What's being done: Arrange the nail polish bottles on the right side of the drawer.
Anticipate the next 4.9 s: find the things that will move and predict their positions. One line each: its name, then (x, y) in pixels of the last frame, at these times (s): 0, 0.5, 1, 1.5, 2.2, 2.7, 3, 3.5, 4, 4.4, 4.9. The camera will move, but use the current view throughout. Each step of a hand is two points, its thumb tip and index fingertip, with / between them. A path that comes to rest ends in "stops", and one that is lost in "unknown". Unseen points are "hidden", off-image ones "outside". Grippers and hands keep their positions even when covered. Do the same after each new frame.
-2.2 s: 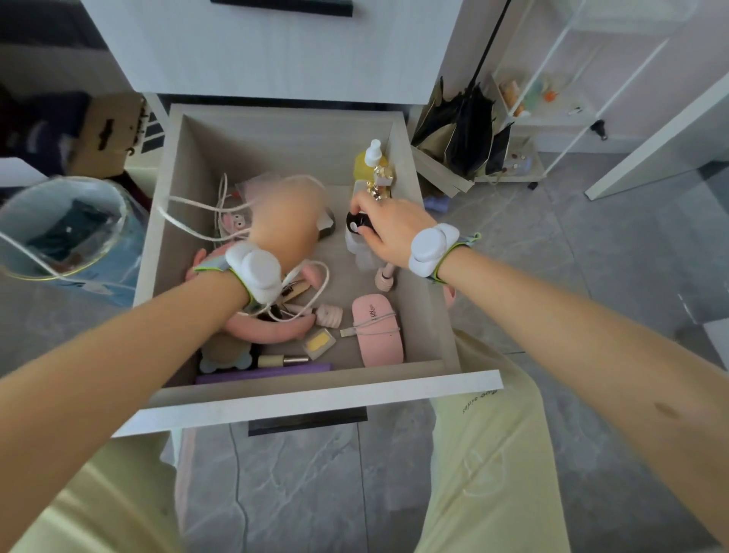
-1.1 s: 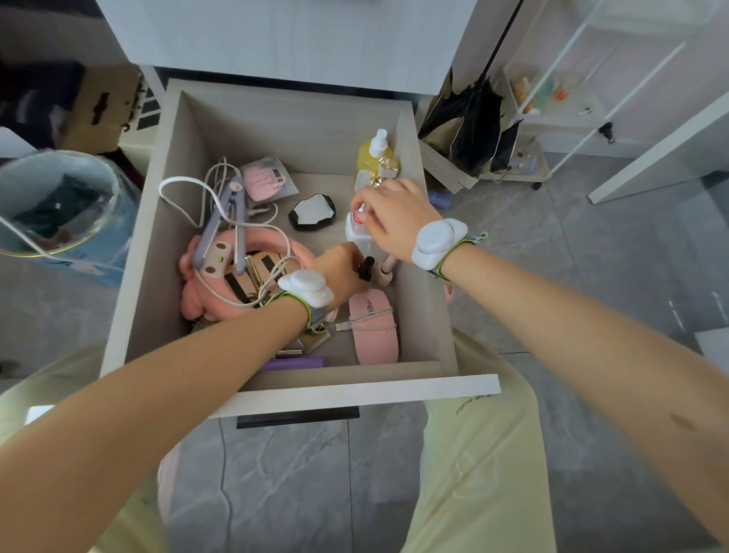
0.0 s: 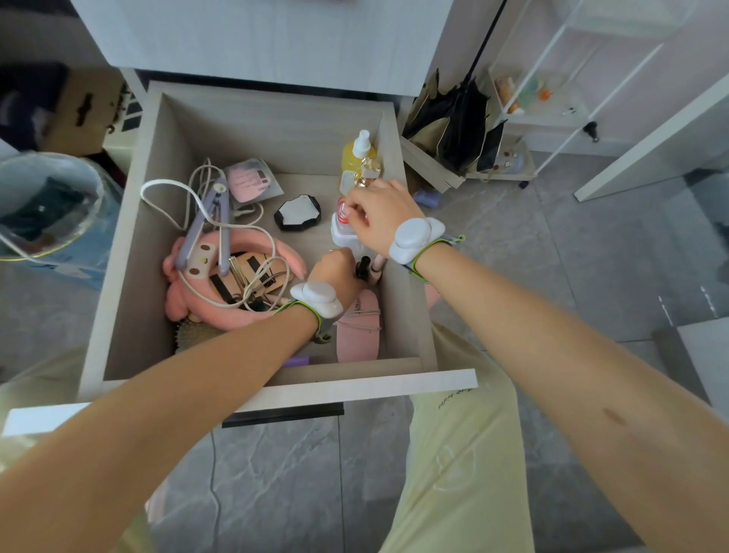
pink ribbed nail polish bottle: (309, 309) (309, 309) (309, 309) (309, 309) (315, 312) (334, 275) (342, 276) (350, 263) stops
left hand: (367, 274)/(350, 274) (359, 308)/(335, 299) (352, 323)/(338, 322) (339, 290)/(330, 281) (304, 302)/(310, 288) (333, 285)/(326, 266) (335, 274)/(336, 266) (350, 268)/(341, 264) (352, 262)/(338, 267) (311, 260)/(324, 252) (237, 274)/(266, 269)
right hand: (349, 205)/(351, 209) (347, 209)/(352, 216) (346, 210)/(353, 220) (352, 207)/(351, 218) (346, 219)/(352, 227) (344, 216)/(347, 214) (344, 214)/(347, 212) (343, 216)/(346, 212) (344, 217)/(347, 214) (347, 218)/(352, 226) (343, 220)/(351, 227)

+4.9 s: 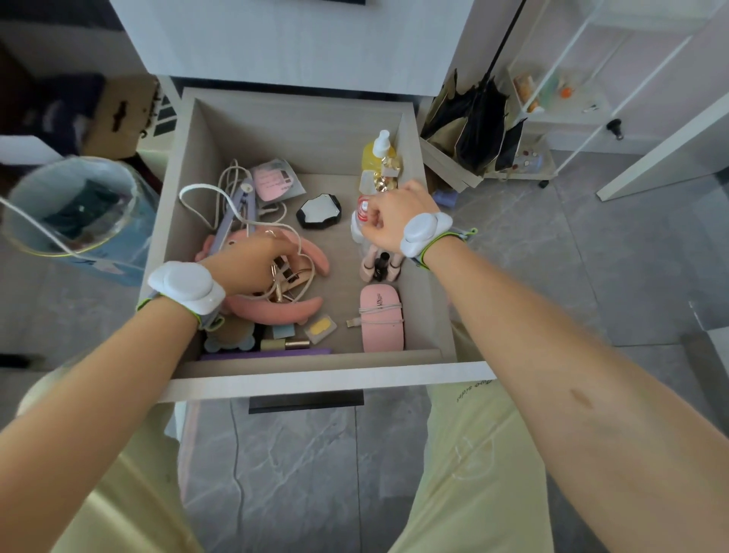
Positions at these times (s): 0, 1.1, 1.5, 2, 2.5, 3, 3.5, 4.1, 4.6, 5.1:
dark green nail polish bottle with gold cap: hidden hidden (288, 246) (315, 228) (354, 241) (359, 236) stops
left hand: (266, 269)/(292, 266) (278, 247)/(284, 244) (278, 239)/(296, 238) (304, 200)/(312, 193) (355, 226)/(354, 218) (356, 246)/(352, 221) (347, 246)/(349, 232) (351, 253)/(345, 230) (309, 307)/(315, 304) (294, 337)/(292, 336)
right hand: (367, 219)/(374, 225) (369, 218)/(377, 223) (369, 217)/(378, 222) (393, 196)/(386, 197) (402, 201)/(389, 185) (396, 203)/(388, 186) (393, 202)/(388, 185) (391, 202)/(388, 188) stops

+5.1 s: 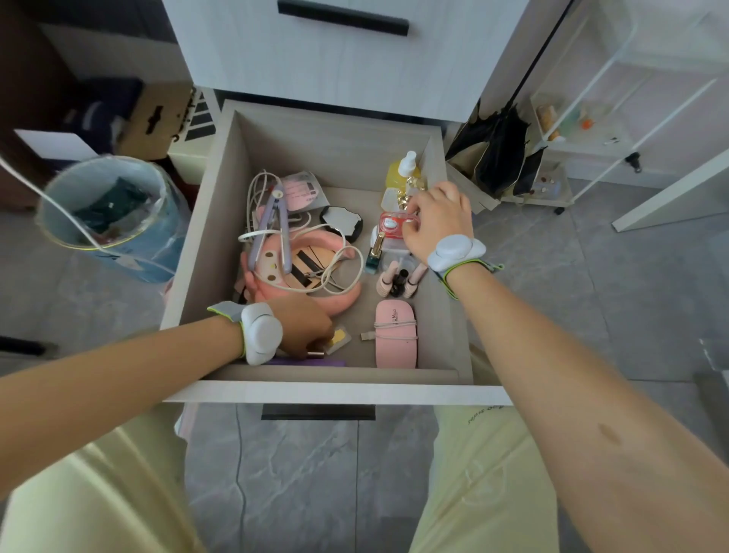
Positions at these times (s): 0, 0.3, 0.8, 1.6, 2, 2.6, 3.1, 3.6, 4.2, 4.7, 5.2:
beige nail polish bottle with gold cap: (308, 353) (318, 342) (367, 258) (378, 267) stops
left hand: (307, 346)/(305, 344) (311, 345)/(323, 341) (368, 266)/(370, 257) (372, 272)/(372, 267) (375, 273)/(361, 259) (377, 272)/(366, 267) (375, 274)/(364, 269) (374, 270)/(366, 264) (309, 287)/(316, 277) (312, 287)/(320, 284) (313, 281)/(320, 281)
right hand: (412, 218)/(411, 210) (412, 218)/(411, 209) (410, 218)/(411, 208) (410, 217)/(411, 208) (411, 216)/(412, 207) (410, 217)/(410, 210) (410, 217)/(411, 210) (411, 217)/(410, 211) (388, 238)/(375, 239) unknown

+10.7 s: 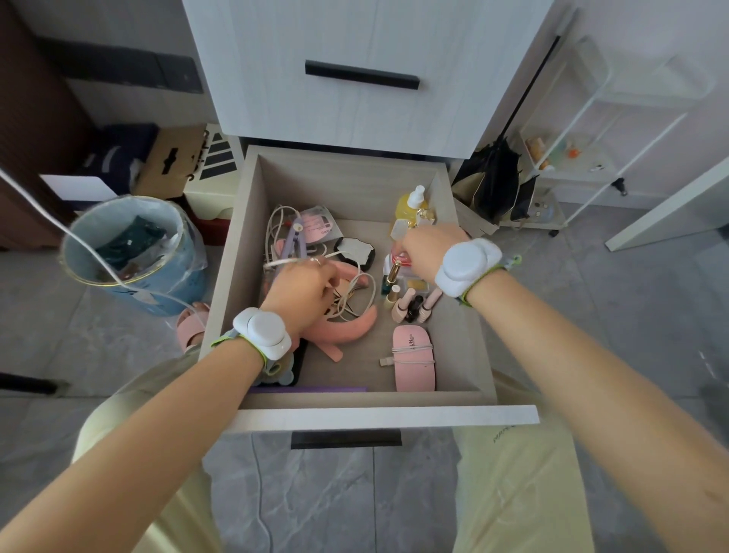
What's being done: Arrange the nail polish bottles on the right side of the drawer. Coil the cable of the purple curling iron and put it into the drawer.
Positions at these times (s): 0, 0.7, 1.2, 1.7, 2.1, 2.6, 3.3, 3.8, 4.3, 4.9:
small clear case with yellow contents: (400, 229) (416, 284) (416, 284) (416, 284) (416, 284) hidden hidden hidden hidden hidden
purple curling iron with white cable: (294, 245) (297, 252) (295, 254) (296, 248) (301, 253) (303, 200) (454, 219) (431, 375) (386, 394) outside
left hand: (326, 284)/(332, 281) (286, 279)/(290, 260) (297, 285)/(305, 276) (307, 304)/(308, 268) (324, 298)/(316, 273) (288, 261)/(289, 259) (359, 248)/(372, 231) (618, 266)/(720, 254) (542, 241)/(556, 273) (465, 387)/(430, 411)
right hand: (415, 254)/(399, 251) (343, 341)/(313, 339) unknown

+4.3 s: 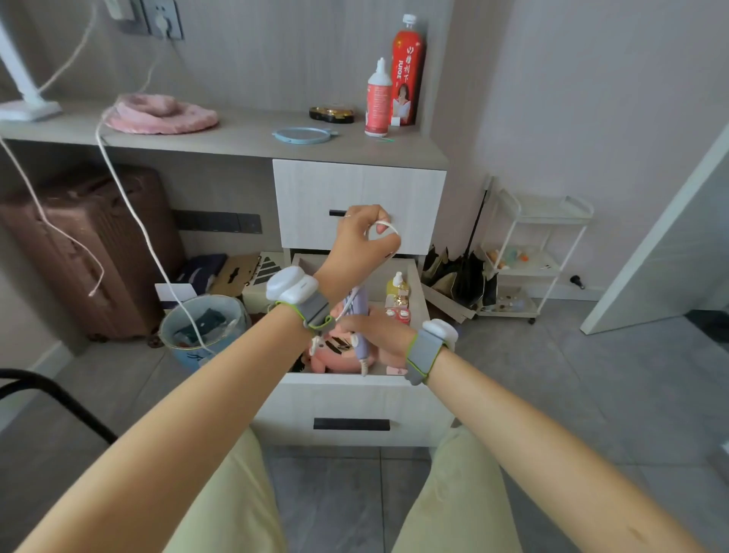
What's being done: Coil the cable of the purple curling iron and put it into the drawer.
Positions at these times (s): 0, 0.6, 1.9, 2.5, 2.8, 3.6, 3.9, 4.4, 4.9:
purple curling iron with white cable: (359, 314) (425, 230) (425, 238) (388, 252) (454, 247) (389, 268) (418, 267) (389, 280) (415, 279)
left hand: (390, 241)/(380, 238) (381, 294)/(380, 330) (365, 282)/(366, 283) (373, 294)/(375, 294) (363, 300)/(364, 300) (362, 308)/(364, 308) (359, 319)/(356, 321) (375, 341)/(361, 301) (331, 340)/(346, 330)
right hand: (339, 330)/(330, 323) (391, 260)/(403, 256) (402, 268)/(401, 275) (381, 287)/(382, 291) (418, 271)/(418, 282) (390, 294)/(398, 307) (414, 293)/(413, 308) (379, 315)/(376, 322) (393, 294)/(388, 309)

